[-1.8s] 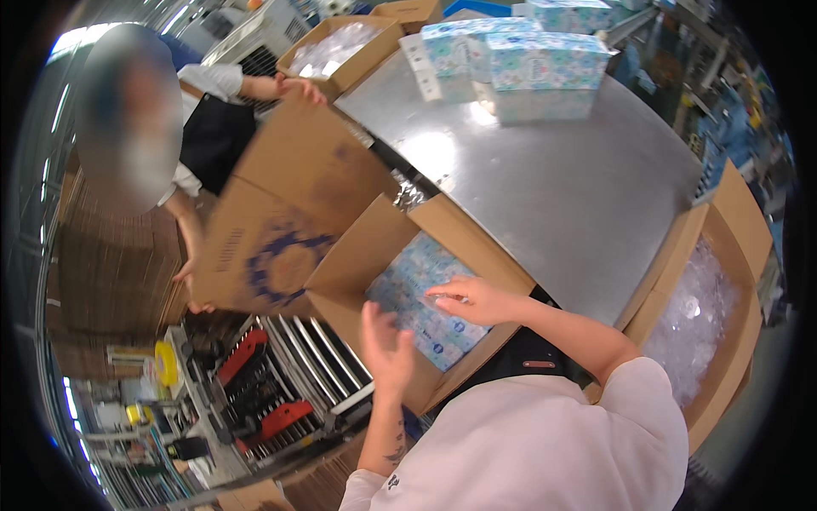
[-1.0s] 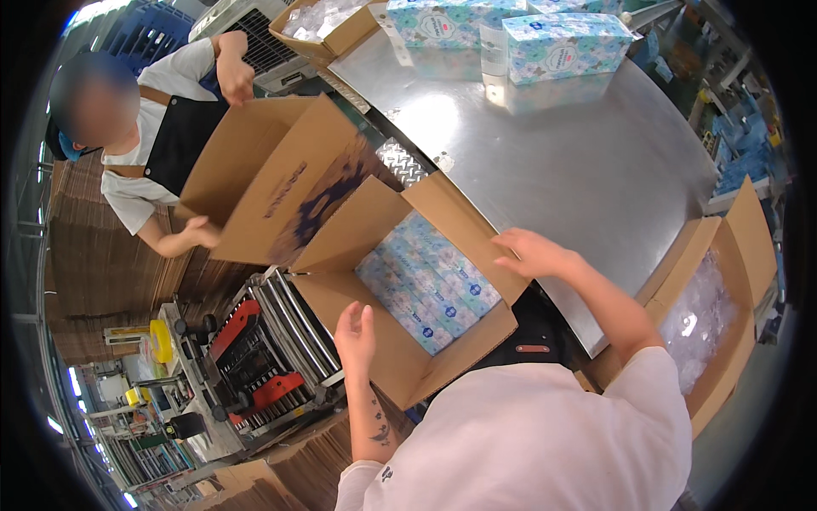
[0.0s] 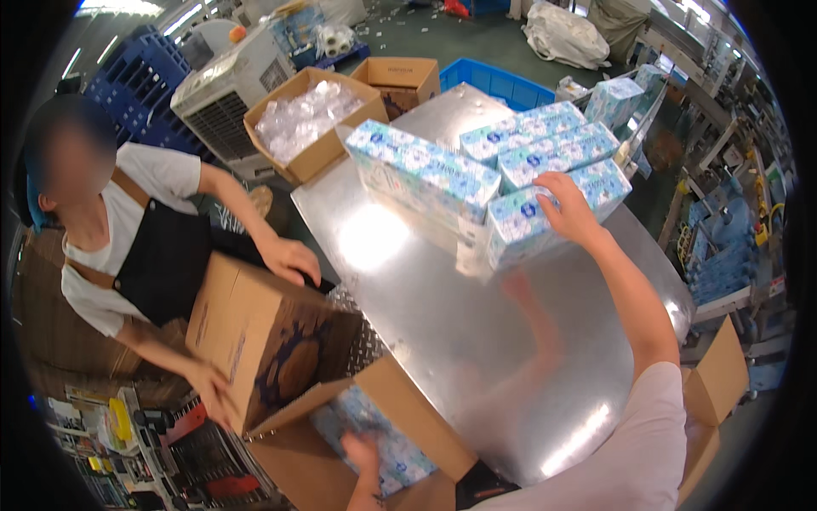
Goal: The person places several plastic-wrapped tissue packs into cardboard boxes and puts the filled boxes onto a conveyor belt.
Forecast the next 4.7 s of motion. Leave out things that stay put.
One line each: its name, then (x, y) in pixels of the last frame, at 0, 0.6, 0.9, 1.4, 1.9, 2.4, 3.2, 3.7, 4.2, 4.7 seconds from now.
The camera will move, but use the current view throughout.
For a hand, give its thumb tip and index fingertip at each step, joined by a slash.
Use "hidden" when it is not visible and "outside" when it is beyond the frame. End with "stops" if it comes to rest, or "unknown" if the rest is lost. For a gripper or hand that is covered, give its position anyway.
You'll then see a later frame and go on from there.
three blue floral tissue packs: (551, 166) (538, 173) (543, 204) (578, 327) (594, 349) (567, 350) outside outside outside outside
left hand: (367, 432)/(354, 429) (367, 447)/(355, 442) (373, 447)/(364, 442) (466, 448)/(471, 422) (529, 410)/(540, 368) (491, 353)/(504, 341) outside/(281, 491) (310, 433)/(307, 432) (327, 428)/(303, 417) (402, 504)/(394, 477)
right hand: (539, 202)/(536, 185) (503, 124)/(514, 122) (510, 141)/(520, 146) (486, 333)/(497, 325) (626, 388)/(637, 363) (619, 331)/(601, 325) (408, 425)/(396, 418) (321, 444)/(333, 421) (319, 431)/(332, 413) (345, 440)/(339, 411)

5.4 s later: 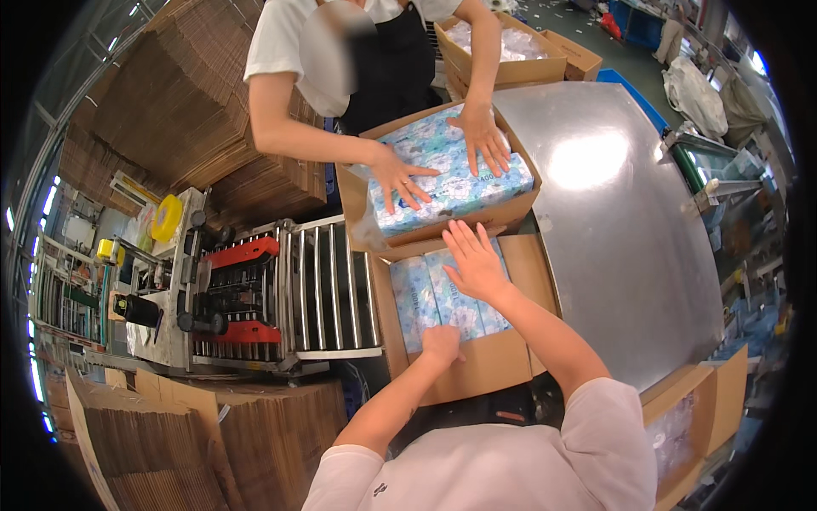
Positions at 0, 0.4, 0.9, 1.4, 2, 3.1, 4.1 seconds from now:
cardboard box with blue print: (465, 319) (467, 321) (476, 325) (438, 354) (430, 381) (273, 272) (228, 283)
left hand: (464, 363)/(450, 348) (365, 291)/(368, 295) (451, 262)/(445, 255) (367, 365)/(361, 363) (360, 361)/(365, 358) (274, 273)/(257, 265) (150, 306)/(134, 328)
right hand: (450, 273)/(450, 239) (462, 316)/(464, 297) (524, 384)/(529, 382) (508, 324)/(510, 321) (523, 359)/(510, 360) (315, 252)/(331, 253) (477, 384)/(487, 388)

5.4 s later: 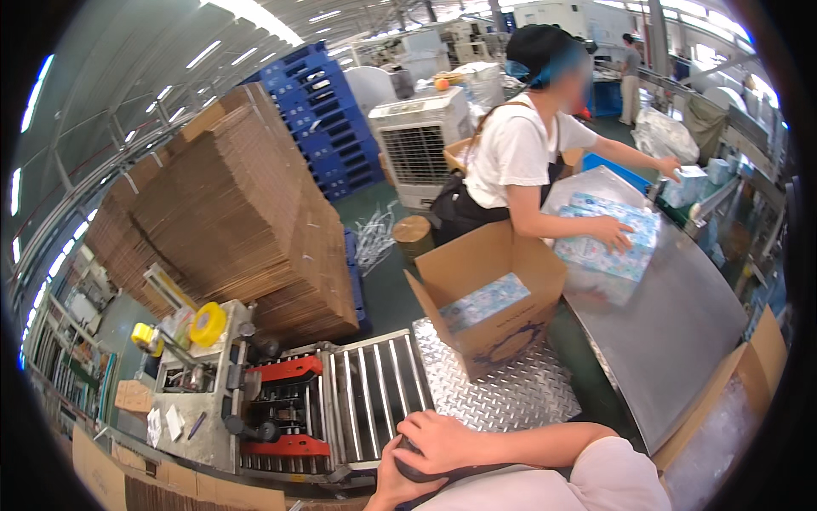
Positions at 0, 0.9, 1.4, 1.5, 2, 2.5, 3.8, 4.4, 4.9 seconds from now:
black water bottle: (415, 465) (417, 468) (409, 464) (412, 471) (423, 447) (369, 449) (250, 451) (256, 442) (257, 436)
black bottle lid with green latch: (416, 456) (434, 458) (417, 449) (421, 449) (458, 430) (520, 413) hidden hidden hidden
left hand: (444, 478)/(402, 437) (443, 478)/(420, 443) (446, 480)/(411, 443) (445, 475)/(402, 439) (445, 471)/(396, 427) (377, 486)/(318, 452) outside/(218, 504) outside/(221, 491) (265, 505)/(221, 480)
right hand: (399, 455)/(403, 434) (416, 480)/(415, 439) (436, 476)/(411, 441) (441, 476)/(401, 447) (490, 458)/(460, 418) (544, 440)/(538, 378) (517, 444)/(502, 387) stops

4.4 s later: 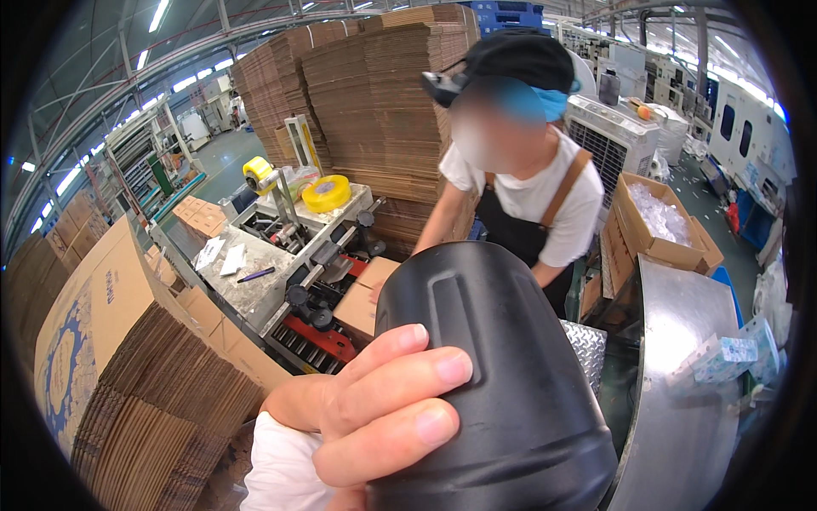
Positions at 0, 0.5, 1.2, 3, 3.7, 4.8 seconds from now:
black water bottle: (492, 383) (492, 381) (489, 374) (517, 399) (512, 407) (443, 410)
black bottle lid with green latch: hidden hidden hidden (559, 420) (511, 427) (514, 419)
left hand: (435, 488)/(413, 445) (446, 468)/(417, 425) (461, 448)/(421, 414) (489, 453)/(507, 386) (482, 453)/(502, 397) (494, 449)/(501, 392)
right hand: (563, 475)/(581, 420) (560, 474)/(580, 421) (559, 471)/(580, 419) (541, 452)/(575, 402) (517, 454)/(542, 393) (520, 420)/(524, 398)

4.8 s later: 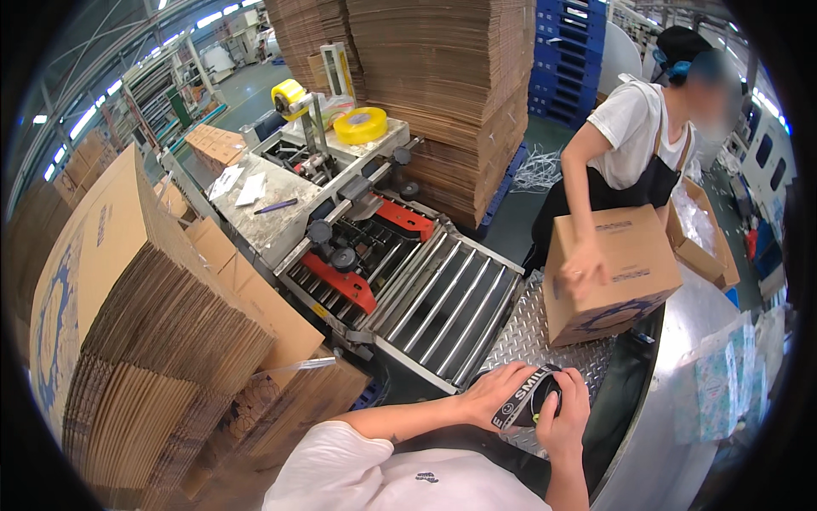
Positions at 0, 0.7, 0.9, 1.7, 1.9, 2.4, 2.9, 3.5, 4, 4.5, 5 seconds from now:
black water bottle: (526, 399) (348, 177) (288, 159) (263, 189) (261, 181) (268, 169) stops
black bottle lid with green latch: (546, 397) (343, 164) (284, 147) (252, 177) (251, 167) hidden hidden hidden hidden hidden hidden
left hand: (516, 425)/(535, 365) (386, 194)/(326, 182) (320, 165)/(267, 173) (275, 181)/(260, 189) (287, 178)/(277, 185) (480, 307)/(479, 306) (475, 456)/(475, 451) (497, 510)/(502, 505) outside/(473, 506) stops
right hand: (552, 399)/(560, 376) (555, 426)/(569, 409) (531, 449)/(545, 438) (508, 474)/(511, 478) (485, 474)/(487, 473) (473, 468)/(471, 462) (486, 492)/(488, 490) outside/(479, 504) outside/(469, 509) stops

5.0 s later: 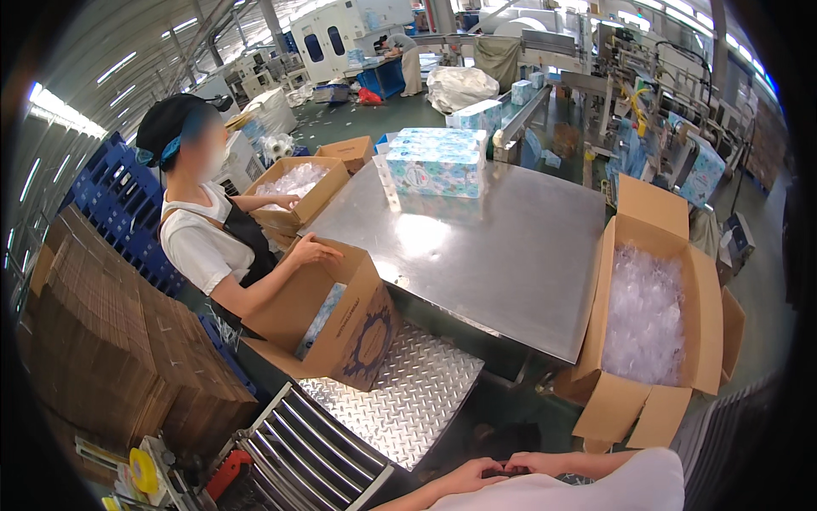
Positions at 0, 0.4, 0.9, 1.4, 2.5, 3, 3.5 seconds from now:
left hand: (504, 480)/(501, 472) (507, 481)/(504, 473) (504, 486)/(498, 478) (502, 498)/(500, 486) (501, 495)/(498, 480) (419, 446)/(429, 445) outside
right hand: (514, 486)/(504, 473) (515, 485)/(507, 478) (515, 488)/(513, 479) (515, 498)/(515, 487) (518, 494)/(518, 483) (546, 495)/(551, 484) (569, 506)/(569, 499)

